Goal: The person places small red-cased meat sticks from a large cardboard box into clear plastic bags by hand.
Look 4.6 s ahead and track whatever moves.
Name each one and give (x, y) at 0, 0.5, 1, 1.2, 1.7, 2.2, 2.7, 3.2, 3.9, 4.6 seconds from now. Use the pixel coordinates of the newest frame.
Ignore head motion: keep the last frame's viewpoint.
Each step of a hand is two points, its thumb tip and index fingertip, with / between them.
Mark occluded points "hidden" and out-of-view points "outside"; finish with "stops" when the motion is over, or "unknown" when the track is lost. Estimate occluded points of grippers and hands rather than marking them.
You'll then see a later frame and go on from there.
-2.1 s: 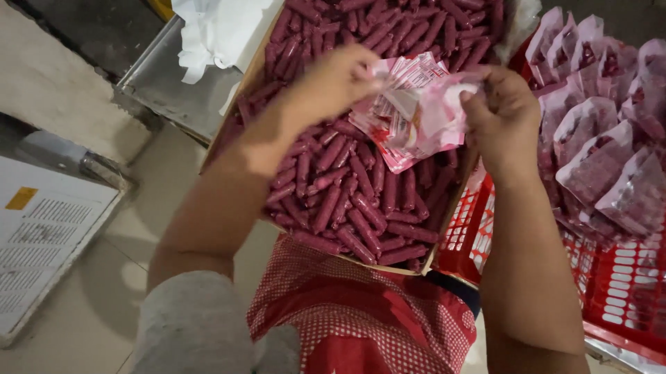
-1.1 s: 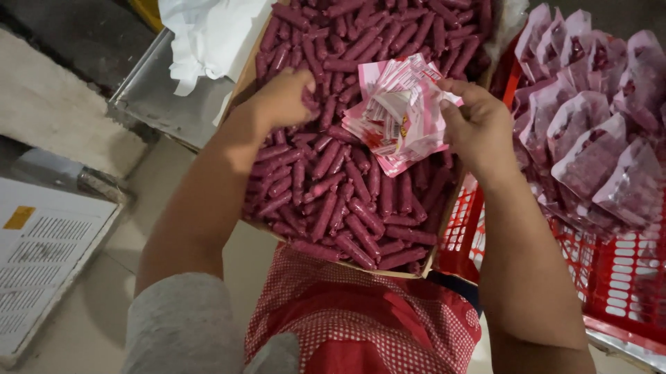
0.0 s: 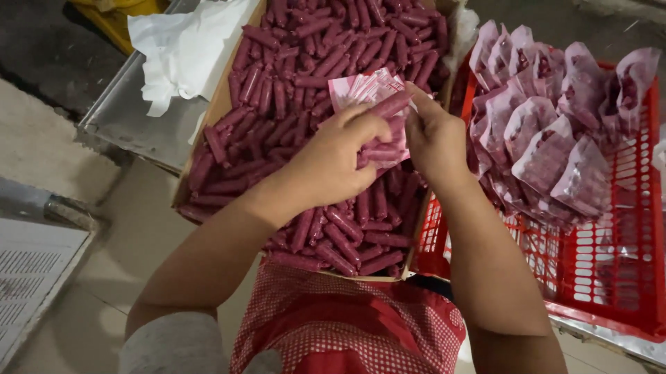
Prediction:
clear plastic bag with pink label: (390, 135) (385, 137) (378, 137) (381, 138) (387, 135) (387, 138) (387, 141) (385, 136) (393, 138) (382, 116)
handful of red meat sticks: (383, 130) (374, 137) (367, 148) (373, 146) (376, 155) (371, 151) (371, 150) (379, 141) (390, 146) (383, 127)
left hand: (369, 168)/(386, 139) (363, 170)/(377, 142) (360, 179)/(370, 148) (361, 180)/(377, 151) (357, 187)/(381, 160) (366, 180)/(380, 143) (365, 154)/(376, 125) (375, 148)/(379, 134) (408, 125)/(412, 117) (371, 117)/(387, 90)
right hand: (410, 110)/(406, 84) (401, 109)/(392, 90) (390, 120)/(380, 103) (402, 112)/(392, 95) (410, 120)/(399, 106) (392, 120)/(384, 112) (386, 122)/(375, 113) (410, 104)/(399, 98) (416, 98)/(405, 92) (441, 88)/(443, 61)

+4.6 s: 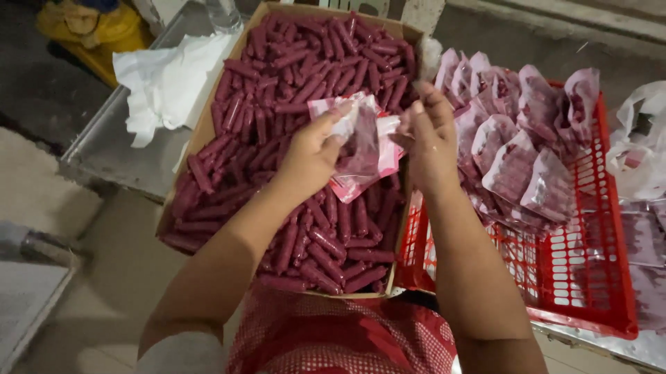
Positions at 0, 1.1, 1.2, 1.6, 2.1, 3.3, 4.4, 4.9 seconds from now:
clear plastic bag with pink label: (358, 140) (361, 131) (361, 133) (368, 136) (376, 135) (382, 142) (367, 137) (378, 120)
handful of red meat sticks: (359, 151) (356, 141) (357, 143) (363, 148) (371, 140) (376, 151) (364, 141) (376, 126)
left hand: (347, 142)/(361, 117) (352, 174)/(346, 146) (349, 174)/(342, 152) (339, 180)/(338, 155) (347, 156)/(348, 115) (355, 137)/(354, 120) (348, 102)/(352, 109) (357, 95)/(362, 97)
right hand: (410, 113)/(409, 89) (368, 142)/(360, 125) (369, 141)/(362, 127) (382, 128)/(368, 129) (384, 142)/(362, 127) (368, 141)/(372, 122) (385, 122)/(375, 120) (470, 94)/(439, 85)

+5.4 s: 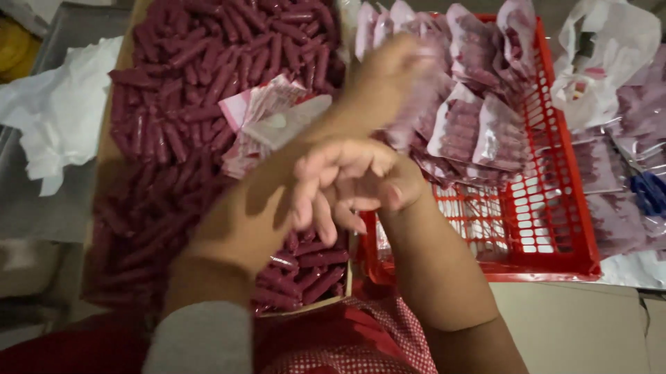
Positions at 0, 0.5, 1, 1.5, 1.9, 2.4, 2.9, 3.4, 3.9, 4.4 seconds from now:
clear plastic bag with pink label: (414, 99) (470, 115) (466, 123) stops
handful of red meat sticks: (412, 106) (474, 121) (467, 127) stops
clear plastic bag with pink label: (286, 123) (286, 123) (299, 129) (271, 118) (272, 117) (266, 108) (289, 109) (309, 117) (296, 113) (280, 114)
clear plastic bag with pink label: hidden hidden hidden hidden hidden hidden (247, 74) (237, 100) (225, 130) (225, 130)
left hand: (428, 61)/(436, 46) (449, 84)/(456, 68) (295, 133)/(287, 113) (252, 103)/(257, 121) (260, 113)/(265, 105) (228, 62)/(237, 58) (220, 49)/(234, 50) (304, 95)/(295, 93) (309, 109)/(295, 99) (310, 123)/(314, 130)
right hand: (390, 200)/(304, 172) (453, 157)/(370, 120) (434, 52)/(403, 38) (357, 65)/(353, 68) (300, 102)/(298, 101) (310, 115)/(314, 115) (326, 107)/(333, 107) (326, 97)/(338, 108) (314, 109)/(315, 114) (304, 116)/(308, 80)

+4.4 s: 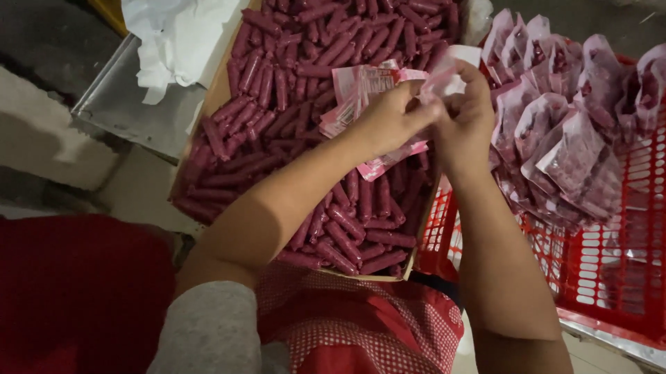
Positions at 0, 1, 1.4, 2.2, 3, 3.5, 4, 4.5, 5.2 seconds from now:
clear plastic bag with pink label: (437, 85) (426, 97) (424, 99) (413, 122) (420, 123) (423, 124) (416, 128) (410, 129) (443, 86)
handful of red meat sticks: hidden (259, 74) (266, 65) (375, 139) (387, 112) (400, 120) (400, 124) (403, 135) (431, 97)
left hand: (439, 105)/(433, 114) (285, 92)/(258, 50) (266, 78)/(267, 48) (373, 120)/(389, 110) (419, 117)/(420, 90) (403, 115)/(419, 102) (397, 144)/(409, 114) (407, 123)/(410, 104) (435, 84)/(464, 54)
right hand: (429, 98)/(450, 65) (441, 98)/(440, 70) (438, 94)/(430, 75) (419, 103)/(413, 90) (435, 93)/(422, 78) (435, 92)/(420, 78) (424, 97)/(409, 88) (425, 97)/(409, 85) (433, 113)/(417, 98)

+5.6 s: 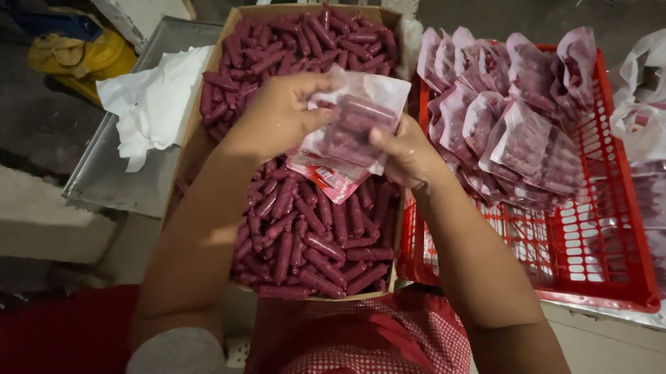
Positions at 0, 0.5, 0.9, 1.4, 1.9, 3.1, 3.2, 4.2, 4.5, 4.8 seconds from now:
clear plastic bag with pink label: (356, 119) (359, 125) (349, 123) (371, 106) (523, 102) (553, 144) stops
handful of red meat sticks: (356, 129) (359, 131) (355, 136) (373, 113) (526, 110) (554, 150) stops
clear plastic bag with pink label: (330, 114) (330, 114) (330, 114) (330, 114) (330, 114) (350, 125) (353, 127) (370, 127) (370, 121) (386, 116)
left hand: (332, 124)/(343, 85) (336, 115)/(337, 87) (330, 83)/(332, 81) (369, 87)/(359, 93) (532, 64)/(540, 71) (332, 136)/(335, 143) (334, 128)/(332, 136) (368, 148)/(363, 139) (349, 119)/(350, 111) (273, 118)/(269, 101)
right hand: (357, 131)/(355, 103) (379, 108)/(368, 103) (368, 121)/(351, 112) (400, 97)/(376, 95) (370, 124)/(362, 122) (419, 97)/(413, 95) (404, 105)/(406, 98) (365, 128)/(377, 134) (395, 111)/(396, 106) (405, 111)/(402, 102)

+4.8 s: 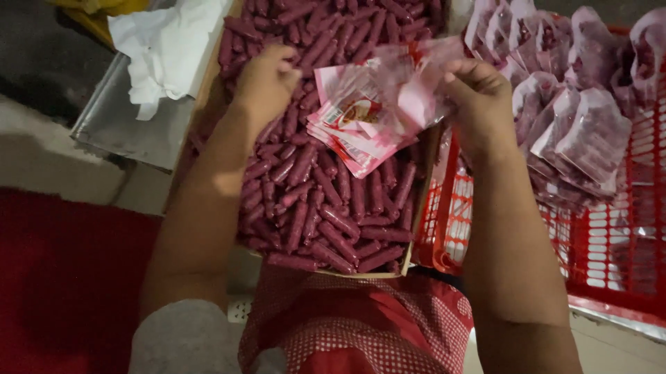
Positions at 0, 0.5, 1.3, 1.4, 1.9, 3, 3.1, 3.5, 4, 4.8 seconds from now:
clear plastic bag with pink label: (421, 83) (408, 118) (458, 74) (466, 67) (421, 88) (391, 119) (392, 118) (388, 123) stops
clear plastic bag with pink label: (359, 109) (359, 109) (364, 91) (371, 112) (340, 111) stops
handful of red meat sticks: hidden hidden hidden hidden hidden (244, 124) (244, 124) (246, 118) (252, 115) (248, 101)
left hand: (296, 72)/(293, 52) (351, 94)/(359, 59) (355, 89)/(357, 79) (362, 103)/(360, 77) (240, 120)/(222, 89) (243, 152)/(251, 95) (245, 155)/(254, 96) (243, 147)/(252, 90) (255, 137)/(252, 88) (250, 128)/(247, 76)
right hand: (446, 78)/(446, 67) (418, 106)/(417, 93) (478, 70)/(474, 58) (488, 64)/(482, 54) (445, 80)/(452, 53) (408, 83)/(409, 80) (408, 83)/(407, 81) (402, 86)/(400, 89) (406, 83)/(406, 83) (404, 85)/(400, 83)

